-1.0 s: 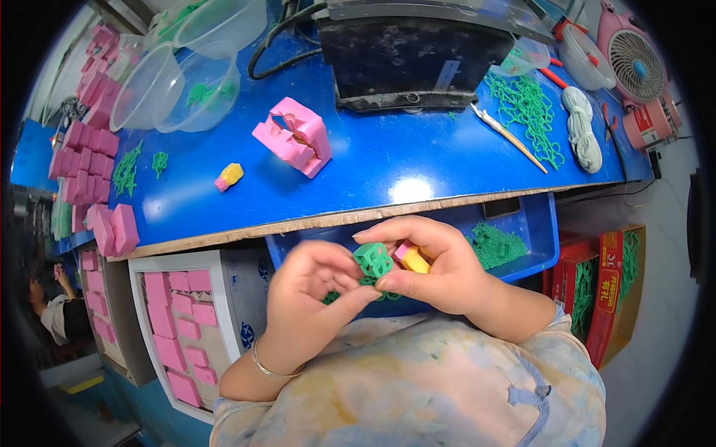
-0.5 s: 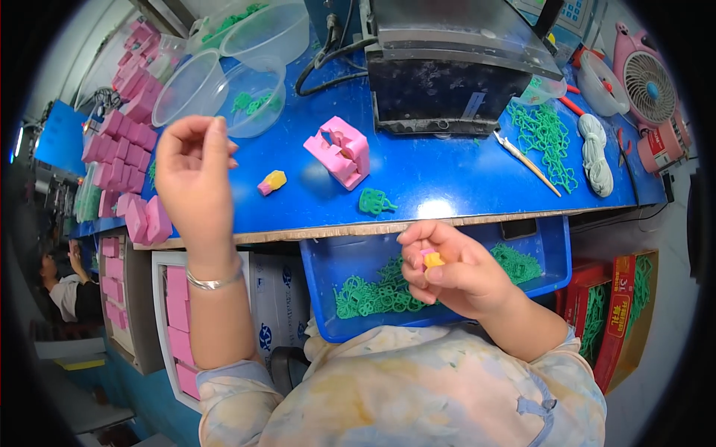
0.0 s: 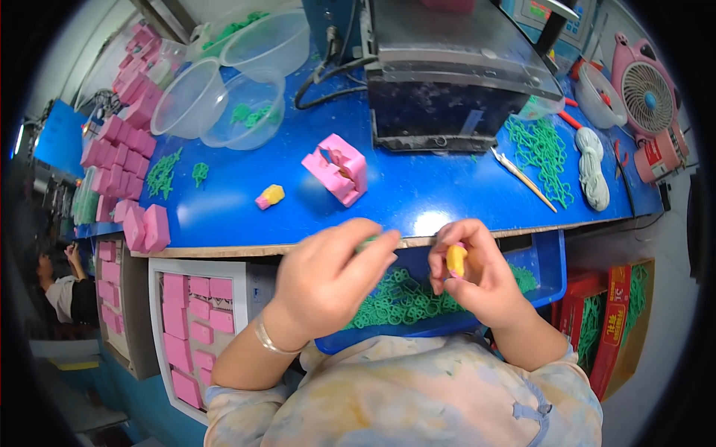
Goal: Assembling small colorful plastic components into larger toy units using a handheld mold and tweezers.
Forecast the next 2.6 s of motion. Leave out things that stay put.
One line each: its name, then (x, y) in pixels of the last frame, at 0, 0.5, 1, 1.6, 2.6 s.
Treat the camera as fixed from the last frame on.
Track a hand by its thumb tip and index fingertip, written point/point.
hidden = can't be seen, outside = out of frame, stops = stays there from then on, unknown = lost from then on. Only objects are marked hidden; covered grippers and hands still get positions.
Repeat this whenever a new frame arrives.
green plastic lattice piece: (366, 244) (238, 119) stops
yellow and pink mold insert: (455, 259) (444, 266) (397, 295) (398, 302) (393, 313)
yellow and pink mold insert: (270, 197) (270, 199) (378, 293) (376, 287) (389, 302)
left hand: (369, 250)/(375, 228) (275, 213)/(266, 194) (376, 301)/(380, 274) (383, 318)/(376, 269) (373, 298)/(384, 269)
right hand: (439, 281)/(442, 241) (459, 265)/(421, 238) (398, 312)/(397, 293) (402, 322)/(410, 286) (388, 339)/(384, 286)

